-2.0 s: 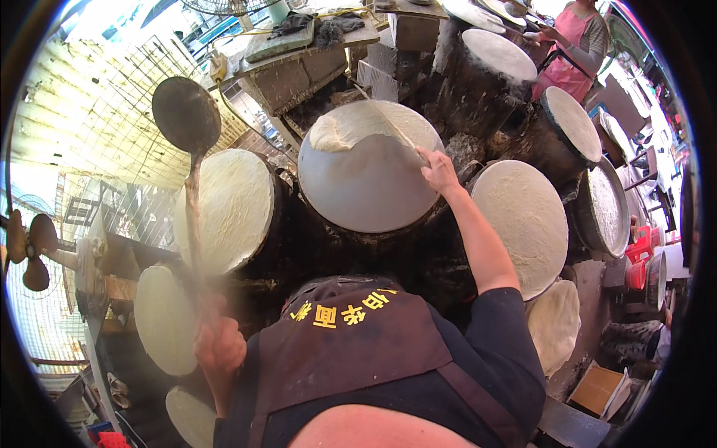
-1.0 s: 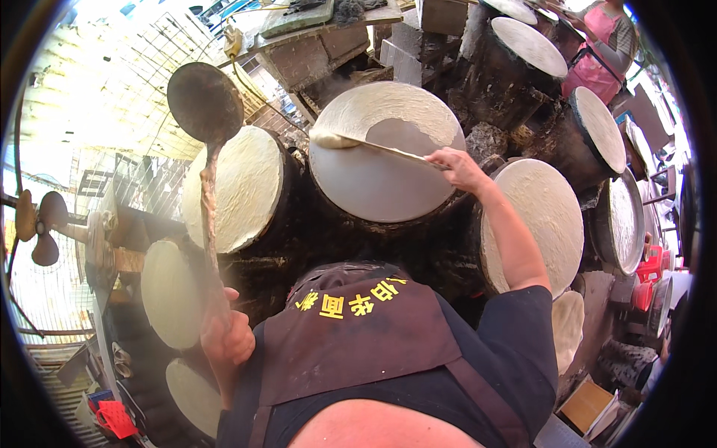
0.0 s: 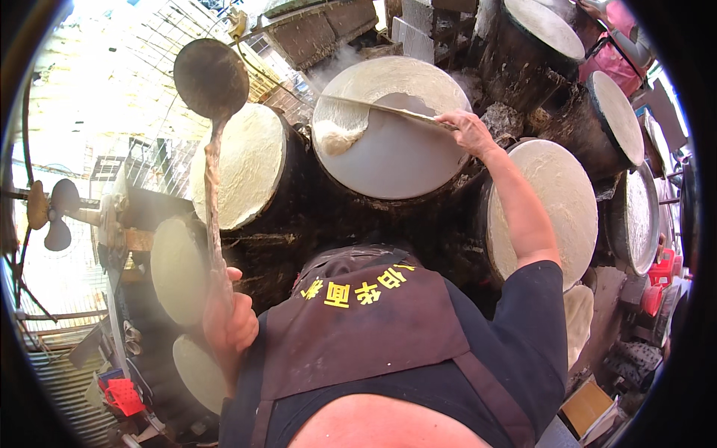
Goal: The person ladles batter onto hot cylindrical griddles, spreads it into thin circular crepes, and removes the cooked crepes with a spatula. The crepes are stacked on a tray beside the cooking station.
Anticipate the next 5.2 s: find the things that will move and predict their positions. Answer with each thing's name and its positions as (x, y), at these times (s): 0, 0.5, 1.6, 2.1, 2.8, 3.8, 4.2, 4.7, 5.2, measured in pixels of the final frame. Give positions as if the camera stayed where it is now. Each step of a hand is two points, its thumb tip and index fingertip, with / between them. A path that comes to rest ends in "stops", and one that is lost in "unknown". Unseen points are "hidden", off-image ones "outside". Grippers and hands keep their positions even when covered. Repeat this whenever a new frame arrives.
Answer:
long-handled metal ladle: (213, 155) (225, 156) (240, 181) (279, 174) (300, 159) (347, 155) (324, 147) (304, 154) (287, 173)
long flat spatula: (390, 110) (422, 140) (360, 192) (393, 209) (453, 177) (461, 117) (431, 139) (420, 143) (455, 153)
left hand: (210, 294)/(236, 265) (204, 277)/(230, 253) (201, 267)/(232, 244) (226, 267)/(255, 246) (242, 250)/(272, 230) (276, 230)/(304, 219) (259, 233)/(285, 223) (247, 246)/(272, 235) (236, 264)/(262, 251)
right hand: (454, 129)/(435, 123) (451, 227)/(450, 196) (372, 250)/(377, 230) (405, 256)/(411, 233) (456, 221)/(465, 202) (454, 173)/(464, 152) (429, 181)/(438, 154) (427, 189)/(430, 163) (452, 179)/(459, 155)

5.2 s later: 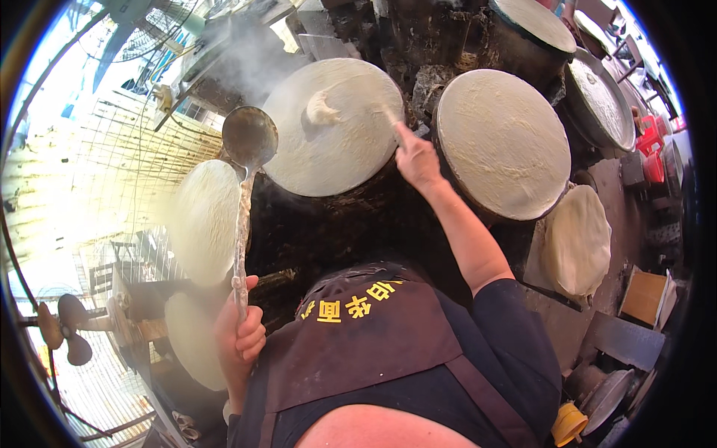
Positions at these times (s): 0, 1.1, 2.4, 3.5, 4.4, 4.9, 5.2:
long-handled metal ladle: (244, 202) (270, 168) (281, 277) (250, 382) (242, 371) (241, 368) (222, 392)
long flat spatula: (393, 123) (361, 177) (348, 191) (241, 239) (224, 228) (229, 250) (244, 333)
left hand: (230, 300)/(250, 281) (274, 219)/(277, 207) (286, 318)/(288, 294) (275, 419)/(266, 400) (266, 406)/(259, 387) (265, 402)/(258, 383) (259, 425)/(247, 409)
right hand: (402, 148)/(398, 123) (389, 225)/(386, 197) (394, 217)/(377, 197) (265, 244)/(259, 235) (273, 225)/(247, 223) (275, 241)/(249, 240) (289, 314)/(266, 323)

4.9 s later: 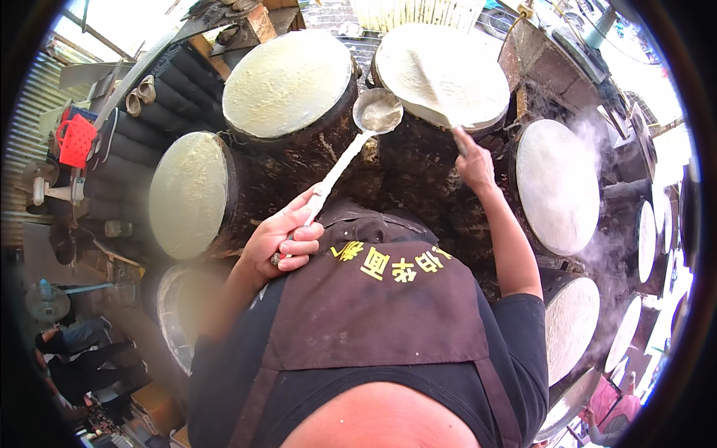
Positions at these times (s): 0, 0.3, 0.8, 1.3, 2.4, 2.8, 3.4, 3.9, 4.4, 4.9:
long-handled metal ladle: (345, 159) (286, 138) (248, 157) (222, 158) (219, 164) (226, 160) (229, 167) (239, 167) (255, 161) (316, 145)
long flat spatula: (440, 106) (345, 139) (325, 114) (308, 153) (296, 158) (292, 162) (332, 121) (328, 123) (352, 147) (218, 209)
left hand: (305, 207)/(322, 186) (258, 210)/(268, 180) (228, 229)/(236, 202) (208, 230)/(215, 202) (203, 230)/(212, 205) (207, 229)/(219, 205) (209, 235)/(223, 215) (217, 236)/(231, 213) (242, 213)/(251, 191) (278, 195)/(295, 183)
right hand: (465, 158)/(458, 128) (392, 188)/(374, 165) (367, 160)/(348, 135) (362, 202)/(345, 178) (344, 200)/(321, 180) (352, 205)/(327, 190) (367, 173)/(351, 149) (374, 177)/(355, 153) (380, 188)/(371, 161) (306, 221)/(289, 200)

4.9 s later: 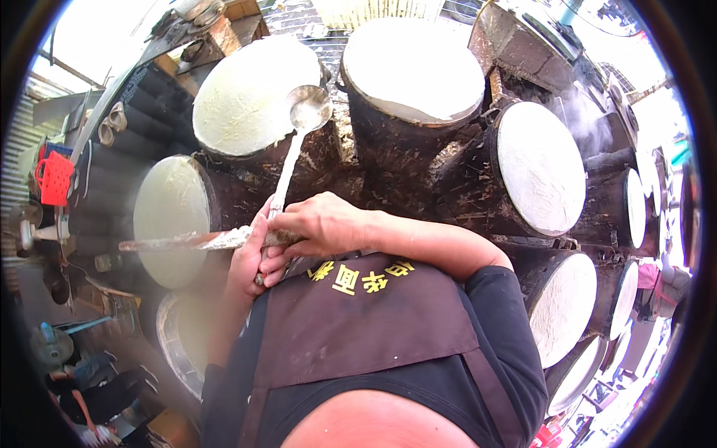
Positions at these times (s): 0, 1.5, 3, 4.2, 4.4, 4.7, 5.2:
long-handled metal ladle: (291, 159) (292, 144) (503, 330) (446, 364) (445, 361) (447, 373) (441, 386)
long flat spatula: (202, 241) (207, 240) (424, 381) (494, 381) (458, 376) (462, 376) (475, 386)
thin round crepe: (413, 69) (424, 146) (470, 375) (485, 396) stops
left hand: (259, 216)/(275, 201) (219, 219)/(241, 247) (433, 354)/(440, 387) (397, 387)/(413, 366) (397, 387)/(413, 362) (393, 398)/(411, 376) (389, 403)/(406, 387)
right hand: (291, 240)/(271, 221) (418, 204)/(414, 199) (456, 418)/(457, 419) (446, 428)/(452, 416) (428, 428)/(433, 415) (425, 423)/(437, 409) (421, 429)/(440, 423)

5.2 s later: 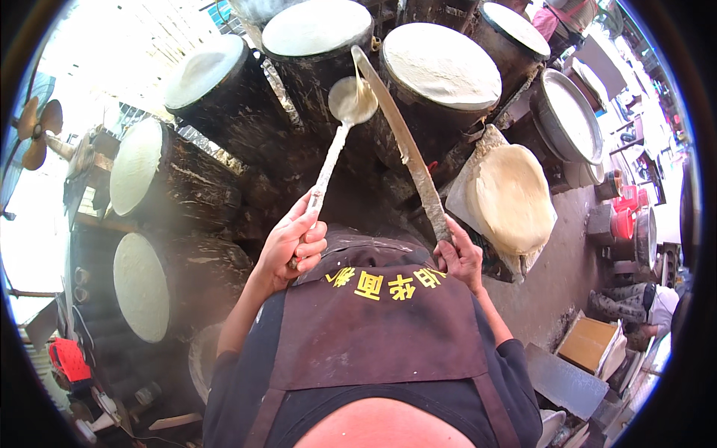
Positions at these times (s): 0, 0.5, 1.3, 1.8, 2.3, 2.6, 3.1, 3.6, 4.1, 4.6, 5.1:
long-handled metal ladle: (334, 151) (351, 165) (366, 148) (354, 148) (343, 148) (338, 140) (355, 128) (362, 142) (384, 136) (395, 135) (405, 138)
long flat spatula: (408, 146) (467, 145) (465, 147) (482, 151) (461, 149) (474, 149) (464, 132) (456, 139) (507, 152) (502, 135) (497, 144)
left hand: (313, 211)/(322, 191) (321, 217)/(332, 205) (337, 209)/(348, 190) (324, 210)/(336, 192) (313, 210)/(327, 194) (309, 207)/(321, 188) (318, 210)/(328, 185) (328, 212)/(339, 192) (342, 207)/(353, 186) (356, 204)/(364, 183) (364, 201)/(375, 185)
right hand: (441, 244)/(445, 217) (478, 223)/(481, 201) (485, 217)/(487, 194) (489, 219)/(499, 200) (474, 224)/(481, 201) (483, 215)/(490, 193) (476, 194)/(480, 174) (477, 199)/(473, 188) (513, 191)/(507, 181) (510, 193)/(511, 170) (509, 208)/(507, 183)

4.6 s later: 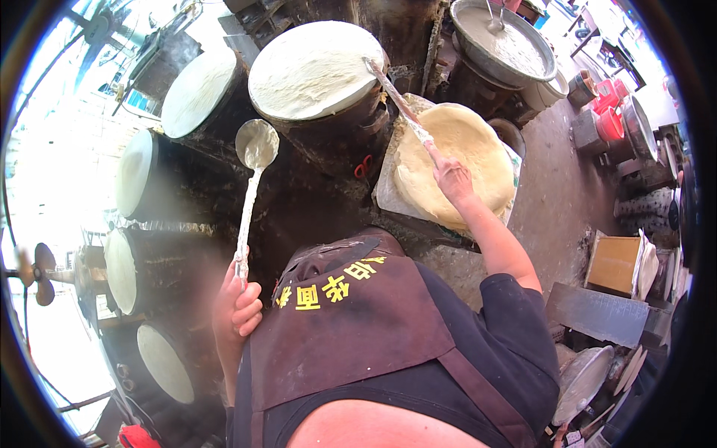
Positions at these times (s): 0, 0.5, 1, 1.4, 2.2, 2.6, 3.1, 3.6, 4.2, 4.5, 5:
long-handled metal ladle: (251, 196) (259, 195) (261, 200) (262, 200) (249, 203) (253, 196) (251, 196) (257, 191) (258, 208) (228, 244) (196, 312)
long flat spatula: (403, 109) (402, 121) (398, 119) (396, 132) (354, 94) (353, 91) (360, 108) (346, 134) (341, 102) (315, 121) (180, 253)
left hand: (234, 278)/(242, 253) (240, 274)/(248, 252) (243, 277)/(253, 255) (244, 275)/(255, 252) (237, 277)/(245, 253) (239, 269)/(248, 245) (241, 271)/(247, 248) (249, 265)/(255, 243) (259, 277)/(262, 255) (247, 290)/(245, 269) (221, 342)/(216, 324)
right hand: (438, 168)/(430, 142) (444, 185)/(430, 159) (435, 184)/(423, 155) (430, 196)/(426, 165) (400, 139)/(381, 116) (393, 126)/(375, 106) (400, 144)/(378, 117) (405, 183)/(384, 161) (397, 145)/(381, 120) (374, 156)/(356, 130) (253, 257)/(232, 248)

